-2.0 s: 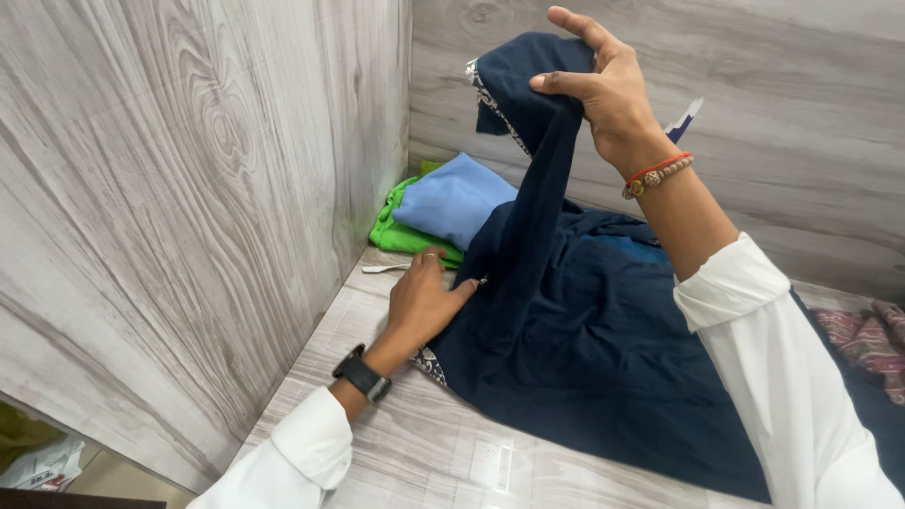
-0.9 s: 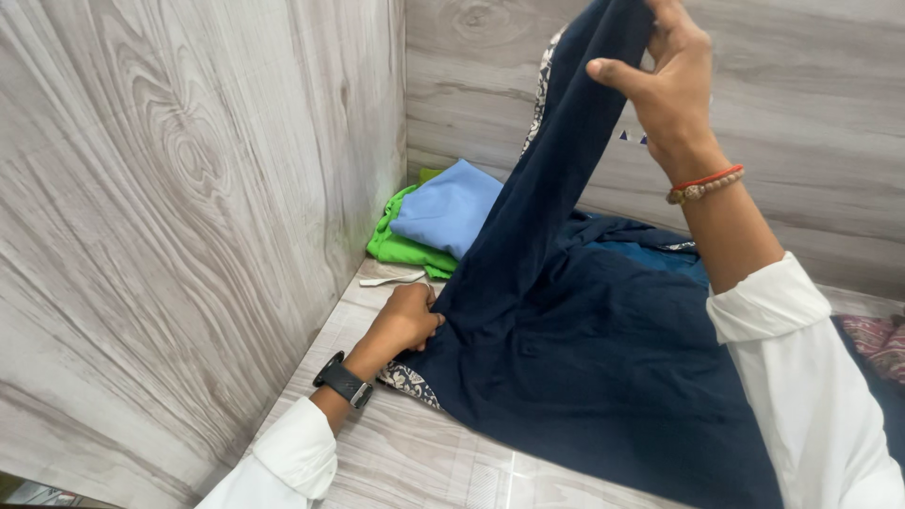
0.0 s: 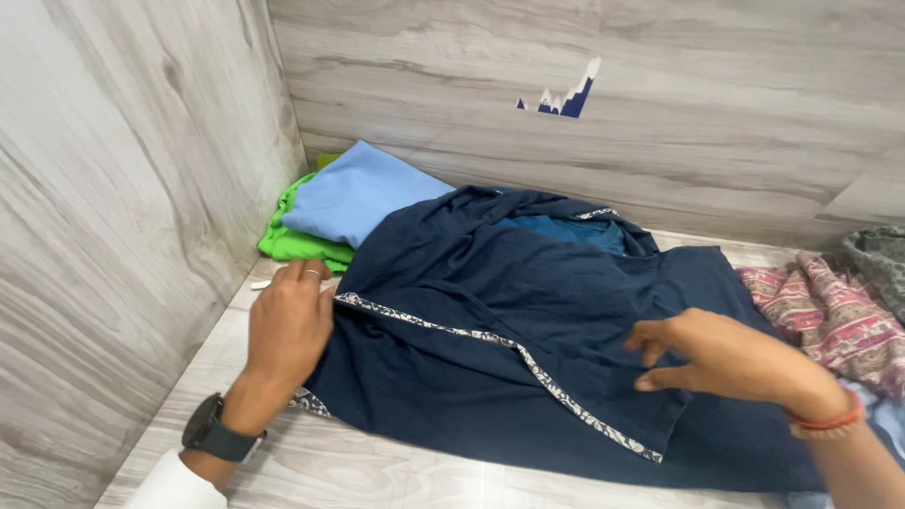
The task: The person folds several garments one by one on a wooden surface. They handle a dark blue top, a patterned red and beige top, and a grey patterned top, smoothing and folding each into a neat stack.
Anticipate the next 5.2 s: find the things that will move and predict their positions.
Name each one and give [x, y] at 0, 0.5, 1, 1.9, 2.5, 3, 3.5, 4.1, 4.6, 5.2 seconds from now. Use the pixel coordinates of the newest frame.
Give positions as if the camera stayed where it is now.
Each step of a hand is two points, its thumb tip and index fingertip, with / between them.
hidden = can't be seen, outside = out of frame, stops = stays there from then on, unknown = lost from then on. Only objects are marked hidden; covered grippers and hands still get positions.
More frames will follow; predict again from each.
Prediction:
navy blue top with patterned trim: [544, 339] [561, 341] [557, 342] [574, 348] [567, 359] [549, 349] [550, 354] [529, 347] [546, 339] [564, 376]
left hand: [339, 300]/[331, 288] [409, 343]/[406, 319] [396, 373]/[395, 363] [427, 405]/[427, 342] [546, 401]/[528, 332] [539, 397]/[520, 332] [537, 362]/[521, 323] [408, 188]/[398, 180] [367, 173]/[368, 171] [329, 242]/[343, 239]
right hand: [643, 388]/[632, 346] [600, 391]/[596, 376] [637, 474]/[617, 454] outside/[479, 410] [660, 367]/[677, 328] [687, 281]/[699, 264] [689, 279]/[689, 251] [727, 256]/[737, 252] [759, 259]/[771, 250] [828, 349]/[826, 341]

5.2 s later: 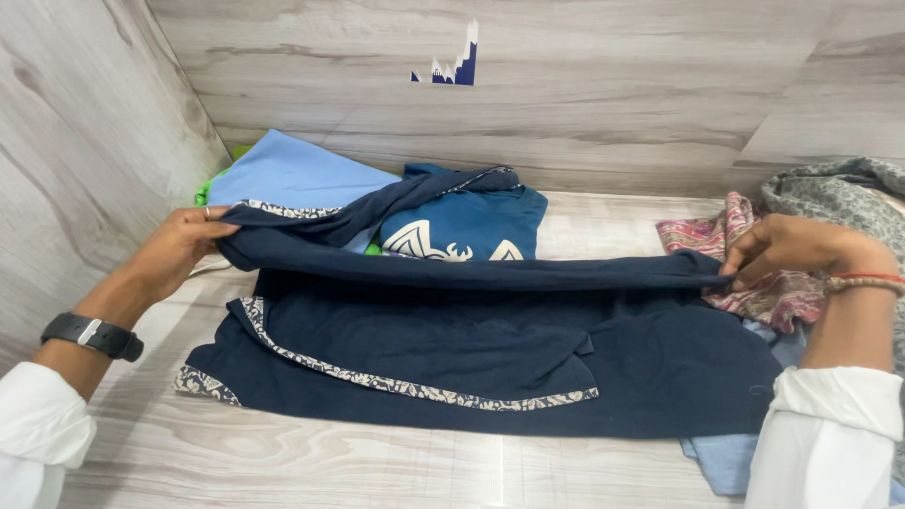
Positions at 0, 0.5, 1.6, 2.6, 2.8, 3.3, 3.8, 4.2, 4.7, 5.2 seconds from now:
navy blue top with patterned trim: [481, 332] [477, 339] [446, 326] [476, 332] [484, 334] [469, 336] [454, 336] [450, 330] [435, 339] [477, 328]
left hand: [236, 223]/[255, 219] [302, 262]/[305, 246] [408, 350]/[409, 315] [294, 266]/[264, 283] [269, 255]/[269, 259] [270, 254]/[251, 243] [266, 262]/[269, 243] [268, 264]/[271, 250] [304, 261]/[288, 240] [348, 301]/[346, 300]
right hand: [734, 281]/[733, 274] [655, 257]/[668, 251] [419, 140]/[408, 119] [358, 490]/[315, 478] [311, 505]/[261, 492] outside [280, 490]/[213, 451] [476, 311]/[468, 199] [434, 366]/[418, 306] [376, 329]/[378, 317]

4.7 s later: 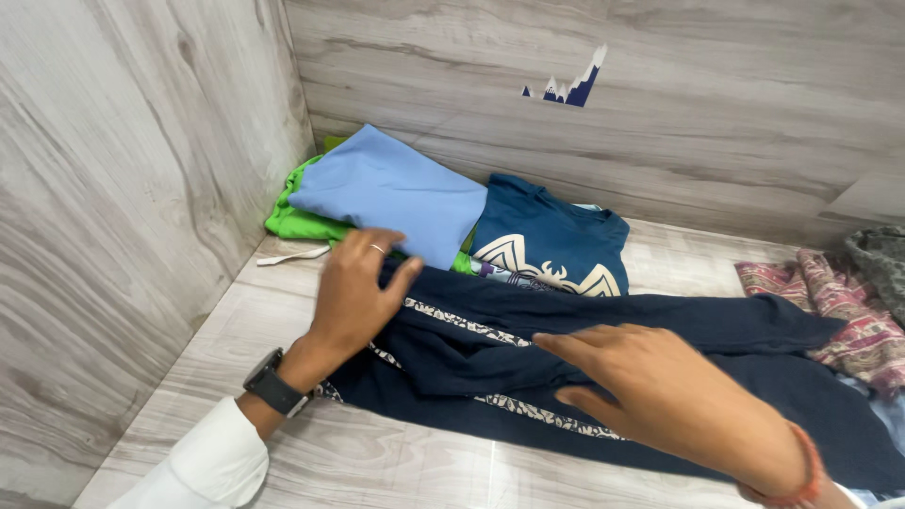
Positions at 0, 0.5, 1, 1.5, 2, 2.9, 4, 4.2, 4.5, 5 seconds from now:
navy blue top with patterned trim: [552, 368] [591, 361] [571, 375] [573, 378] [562, 370] [553, 374] [544, 368] [548, 368] [549, 362] [486, 341]
left hand: [415, 271]/[400, 248] [460, 317]/[453, 315] [454, 307]/[450, 303] [446, 302]/[443, 297] [439, 298]/[436, 292] [425, 284]/[420, 283] [412, 292]/[406, 275] [448, 303]/[439, 269] [655, 455]/[650, 354] [756, 320]/[717, 308]
right hand: [559, 397]/[539, 332] [483, 348]/[483, 336] [550, 334]/[564, 332] [557, 339]/[577, 352] [614, 351]/[647, 331] [668, 376]/[670, 354] [742, 318]/[738, 292] [778, 305]/[783, 276] [814, 303]/[819, 279] [850, 296]/[850, 274]

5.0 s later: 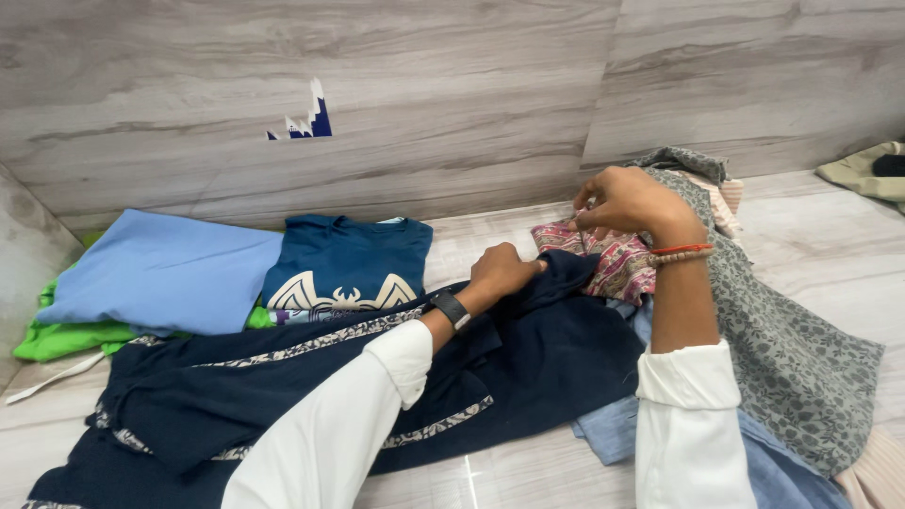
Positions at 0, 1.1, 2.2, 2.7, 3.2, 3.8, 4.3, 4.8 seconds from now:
navy blue top with patterned trim: [325, 375] [335, 360] [337, 381] [341, 376] [311, 402] [297, 407] [289, 430] [289, 446]
left hand: [544, 268]/[521, 267] [568, 287]/[556, 242] [579, 297]/[571, 302] [310, 266]/[351, 251] [271, 364]/[265, 343] [348, 354]/[336, 313] [375, 407]/[360, 354] [377, 423]/[357, 365]
right hand: [580, 227]/[581, 209] [602, 228]/[597, 230] [601, 215]/[605, 210] [532, 235]/[535, 218] [360, 358]/[345, 304] [367, 379]/[381, 376] [375, 429]/[385, 421] [393, 398]/[391, 348]

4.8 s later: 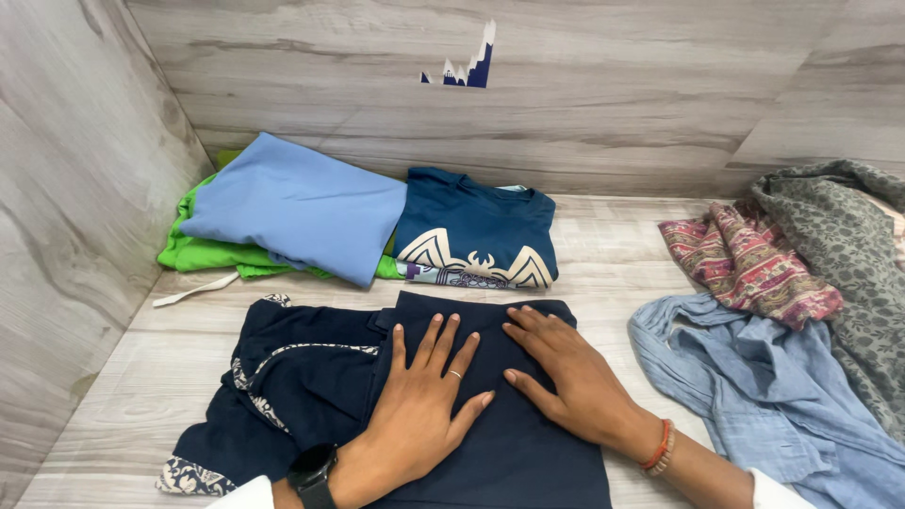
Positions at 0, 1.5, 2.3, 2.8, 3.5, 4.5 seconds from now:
navy blue top with patterned trim: [396, 403] [542, 396] [387, 385] [410, 391] [437, 394] [484, 350]
left hand: [487, 398]/[471, 333] [416, 373]/[408, 321] [391, 401]/[392, 344] [345, 353]/[358, 308] [408, 402]/[403, 329] [383, 362]/[372, 295]
right hand: [509, 377]/[508, 323] [662, 326]/[645, 294] [381, 407]/[369, 325] [390, 436]/[377, 355] [475, 338]/[502, 341] [525, 333]/[532, 260]

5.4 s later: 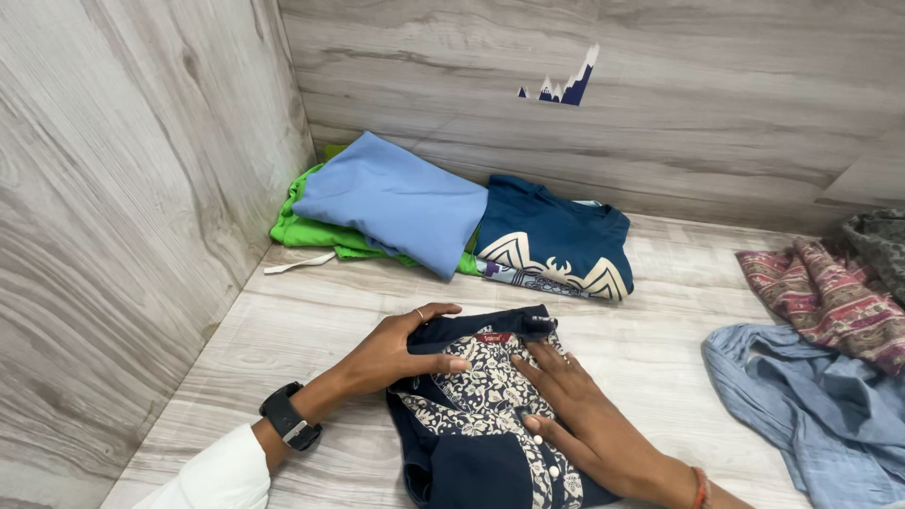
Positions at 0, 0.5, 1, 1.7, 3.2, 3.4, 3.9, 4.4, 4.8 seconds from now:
navy blue top with patterned trim: [488, 417] [460, 423] [305, 347] [290, 329] [342, 284] stops
red and beige patterned top: [823, 297] [823, 297] [823, 297] [823, 297] [823, 297] [823, 297] [823, 297] [846, 295] outside
left hand: [455, 370]/[454, 315] [412, 367]/[437, 313] [295, 252]/[300, 215] [349, 312]/[323, 263] [765, 229]/[777, 205] [822, 216]/[820, 200] [725, 149]/[710, 150] [650, 311]/[646, 241] [662, 306]/[663, 203]
right hand: [527, 417]/[520, 345] [497, 432]/[488, 356] [343, 411]/[344, 329] [343, 389]/[346, 312] [702, 277]/[733, 283] [733, 312]/[765, 299] [731, 279]/[750, 240] [793, 260]/[798, 264] [901, 145]/[898, 118]

